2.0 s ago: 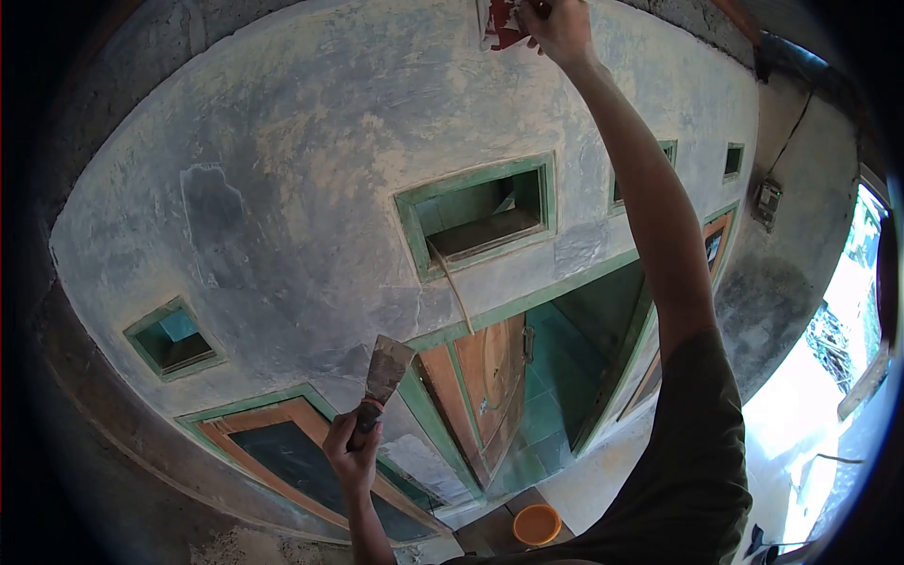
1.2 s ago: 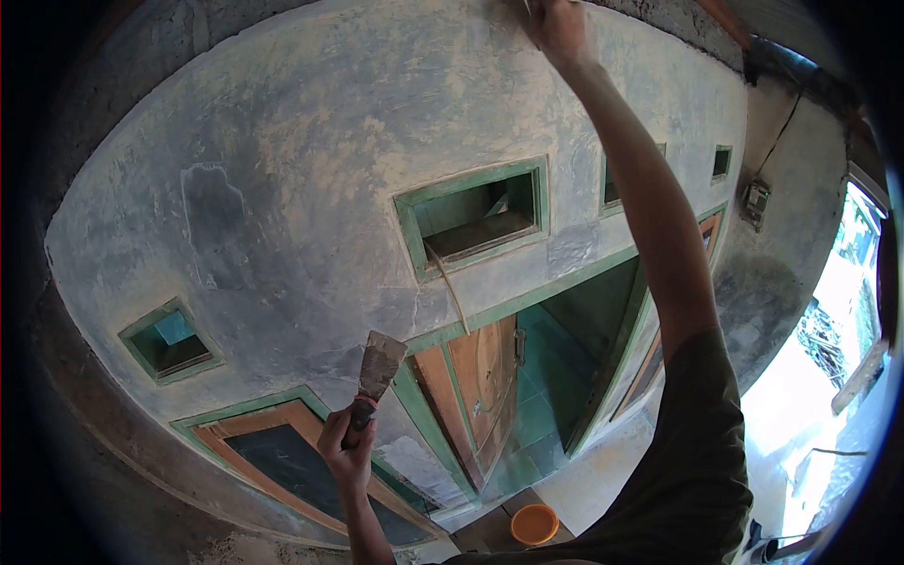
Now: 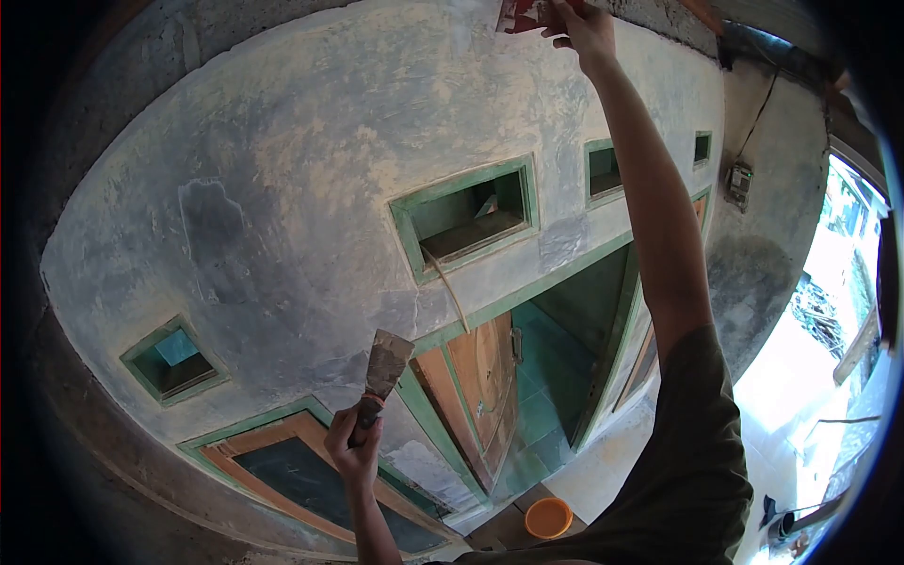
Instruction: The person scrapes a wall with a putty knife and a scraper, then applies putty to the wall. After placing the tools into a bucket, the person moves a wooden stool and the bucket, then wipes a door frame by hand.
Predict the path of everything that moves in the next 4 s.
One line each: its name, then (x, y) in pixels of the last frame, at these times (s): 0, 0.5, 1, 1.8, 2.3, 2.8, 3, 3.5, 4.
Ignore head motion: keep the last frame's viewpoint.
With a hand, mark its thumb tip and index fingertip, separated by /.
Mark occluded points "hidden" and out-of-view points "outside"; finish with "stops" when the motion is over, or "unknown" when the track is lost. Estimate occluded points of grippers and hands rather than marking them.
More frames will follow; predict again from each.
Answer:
red plastic scraper: (528, 14) (493, 26) (522, 34) (492, 4) (435, 13) (488, 14) (471, 21) (503, 26) (542, 23)
metal putty knife with black handle: (377, 386) (362, 383) (370, 380) (346, 393) (356, 389) stops
left hand: (380, 420)/(363, 408) (367, 418)/(350, 406) (376, 414)/(359, 402) (353, 427)/(335, 417) (361, 421)/(343, 412) stops
right hand: outside/(547, 9) (504, 22)/(510, 35) (530, 29)/(538, 46) (490, 19)/(496, 24) (442, 36)/(436, 25) outside/(501, 9) (479, 14)/(489, 23) (518, 16)/(525, 26) (549, 3)/(550, 14)

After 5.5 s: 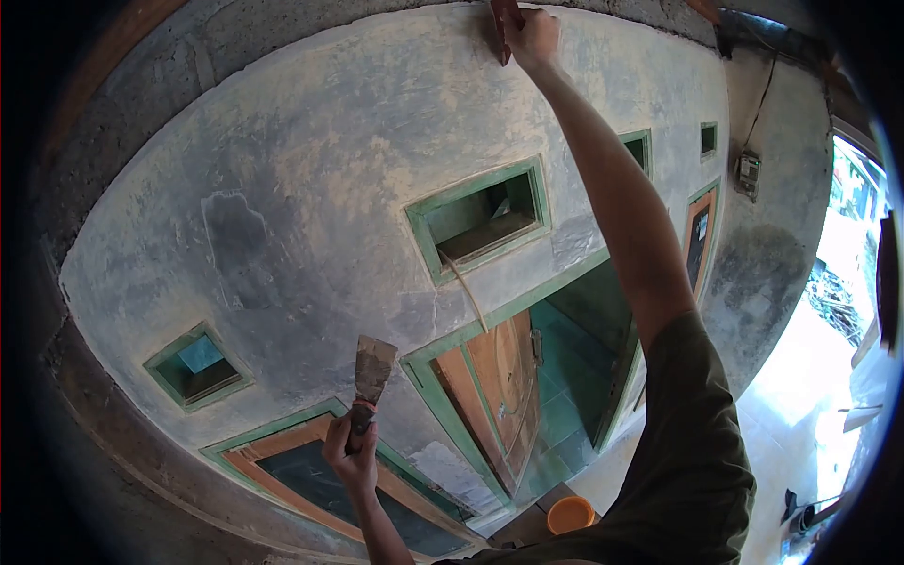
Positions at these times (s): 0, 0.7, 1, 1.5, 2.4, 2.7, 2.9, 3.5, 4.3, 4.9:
red plastic scraper: (504, 25) (481, 29) (472, 43) (508, 49) (477, 53) (428, 63) (460, 49) (486, 52) (482, 340) (453, 410)
metal putty knife with black handle: (366, 394) (379, 395) (373, 397) (377, 393) (376, 398) (375, 402) (365, 406) (366, 401) (382, 431) (375, 463)
left hand: (372, 425)/(356, 416) (382, 426)/(366, 416) (378, 428)/(361, 418) (381, 423)/(366, 414) (381, 427)/(366, 418) (380, 430)/(364, 422) (371, 434)/(356, 425) (371, 428)/(356, 421) (385, 458)/(372, 451) (380, 490)/(371, 482)
right hand: (496, 10)/(502, 37) outside (481, 17)/(485, 32) (522, 13)/(523, 22) (467, 16)/(474, 19) (425, 27)/(425, 29) (468, 2)/(472, 12) (498, 26)/(501, 39) (503, 322)/(498, 337) (468, 399)/(464, 409)

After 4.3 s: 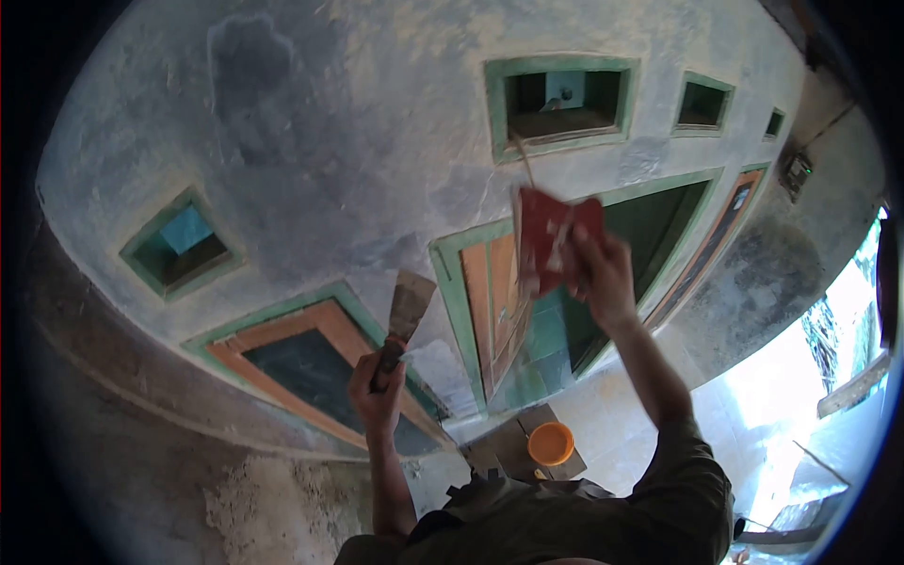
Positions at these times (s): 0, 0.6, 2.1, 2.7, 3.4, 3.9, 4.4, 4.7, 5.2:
red plastic scraper: (554, 240) (489, 315) (559, 278) (563, 284) (553, 311) (543, 313) (530, 304) (537, 302) (550, 296)
metal putty knife with black handle: (400, 331) (381, 366) (505, 341) (506, 338) (502, 327) (452, 327) (458, 326) (453, 330) (460, 333)
left hand: (400, 365)/(384, 354) (385, 399)/(374, 389) (492, 376)/(481, 359) (492, 372)/(482, 356) (489, 366)/(478, 346) (448, 364)/(433, 347) (455, 362)/(439, 345) (447, 366)/(432, 347) (448, 366)/(436, 346)
right hand: (585, 225)/(573, 241) (511, 305)/(502, 316) (575, 305)/(557, 304) (573, 311)/(557, 307) (555, 333)/(541, 333) (560, 341)/(558, 317) (550, 336)/(543, 311) (573, 320)/(550, 303) (572, 308)/(566, 298)

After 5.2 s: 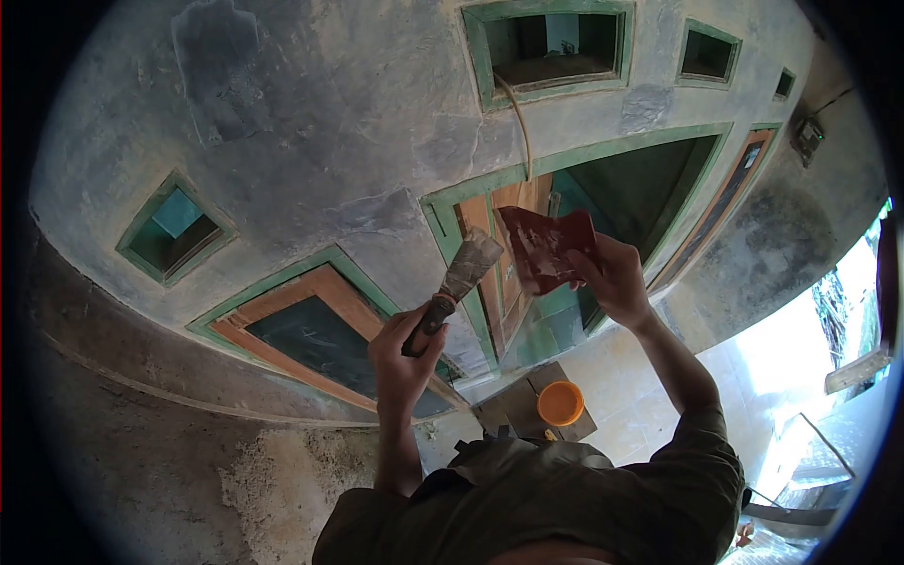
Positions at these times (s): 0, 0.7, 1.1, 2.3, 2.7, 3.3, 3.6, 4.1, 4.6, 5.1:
red plastic scraper: (545, 249) (538, 231) (544, 213) (522, 268) (523, 265) (521, 278) (519, 293) (528, 308) (564, 228) (533, 225)
metal putty knife with black handle: (452, 291) (463, 298) (467, 300) (428, 286) (417, 294) (421, 293) (425, 278) (422, 263) (429, 274) (457, 286)
left hand: (441, 327)/(427, 306) (450, 333)/(439, 308) (451, 335)/(440, 310) (412, 320)/(395, 295) (406, 328)/(387, 304) (403, 324)/(388, 300) (407, 310)/(393, 283) (405, 298)/(390, 268) (390, 293)/(393, 283) (411, 282)/(428, 290)
right hand: (570, 262)/(563, 251) (564, 225)/(557, 232) (574, 215)/(563, 216) (566, 284)/(543, 268) (567, 279)/(545, 264) (566, 286)/(544, 275) (562, 301)/(543, 288) (565, 311)/(551, 297) (605, 238)/(584, 248) (561, 218)/(549, 221)

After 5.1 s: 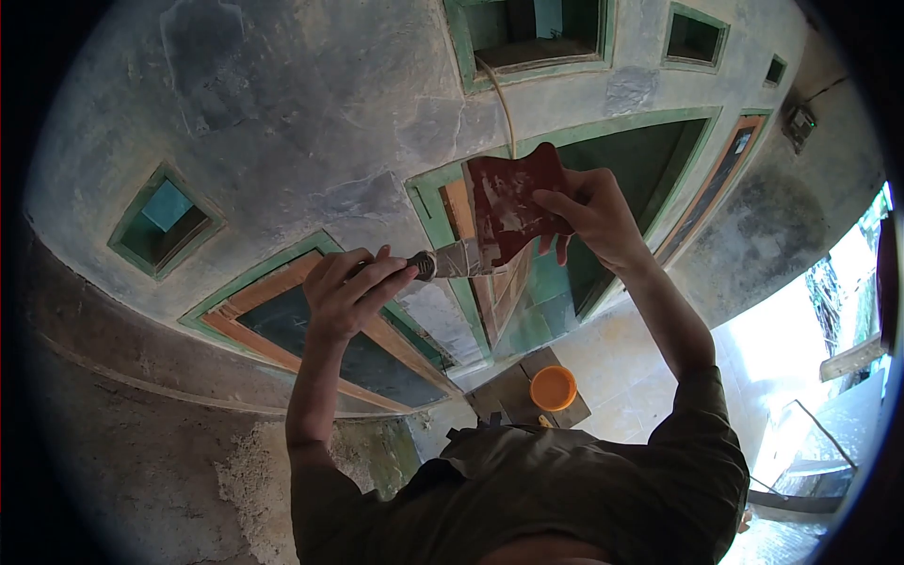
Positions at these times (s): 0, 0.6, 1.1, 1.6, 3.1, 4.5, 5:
red plastic scraper: (513, 201) (536, 195) (534, 198) (535, 194) (535, 258) (589, 208) (613, 205)
metal putty knife with black handle: (439, 263) (431, 256) (433, 254) (433, 256) (485, 283) (437, 259) (423, 247)
left hand: (394, 261)/(410, 267) (382, 258)/(400, 264) (384, 256)/(401, 263) (386, 258)/(399, 266) (453, 309)/(451, 289) (391, 277)/(405, 262) (421, 281)/(420, 270)
right hand: (541, 192)/(529, 197) (557, 198)/(548, 206) (555, 202)/(547, 206) (556, 196)/(547, 198) (538, 286)/(522, 279) (613, 226)/(603, 225) (650, 233)/(643, 208)

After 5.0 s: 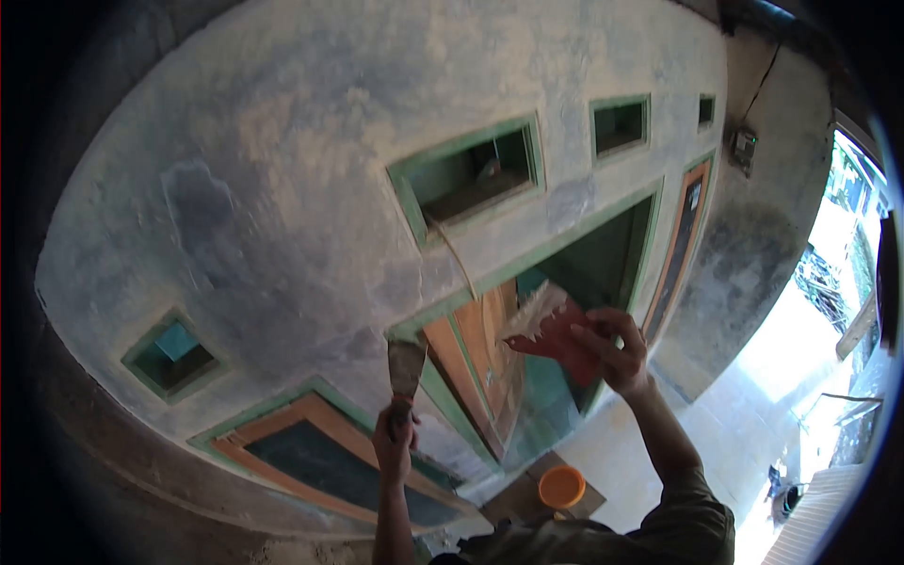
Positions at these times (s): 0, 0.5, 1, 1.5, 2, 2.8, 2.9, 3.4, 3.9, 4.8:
red plastic scraper: (552, 331) (599, 226) (586, 229) (612, 226) (630, 184) (594, 176) (583, 149) (505, 16) (501, 26) (503, 64)
metal putty knife with black handle: (404, 388) (407, 377) (405, 360) (430, 345) (434, 344) (421, 353) (413, 357) (377, 387) (373, 387) (363, 393)
left hand: (405, 417)/(405, 407) (413, 413)/(413, 393) (429, 393)/(413, 374) (456, 383)/(437, 359) (459, 384)/(439, 358) (444, 391)/(428, 366) (438, 395)/(421, 371) (402, 419)/(385, 396) (398, 418)/(380, 397) (389, 424)/(373, 404)
right hand: (591, 343)/(576, 328) (627, 251)/(608, 252) (607, 256)/(590, 257) (624, 256)/(614, 255) (645, 212)/(638, 206) (616, 196)/(607, 197) (609, 164)/(598, 163) (531, 19)/(526, 22) (529, 27)/(522, 30) (531, 61)/(528, 64)

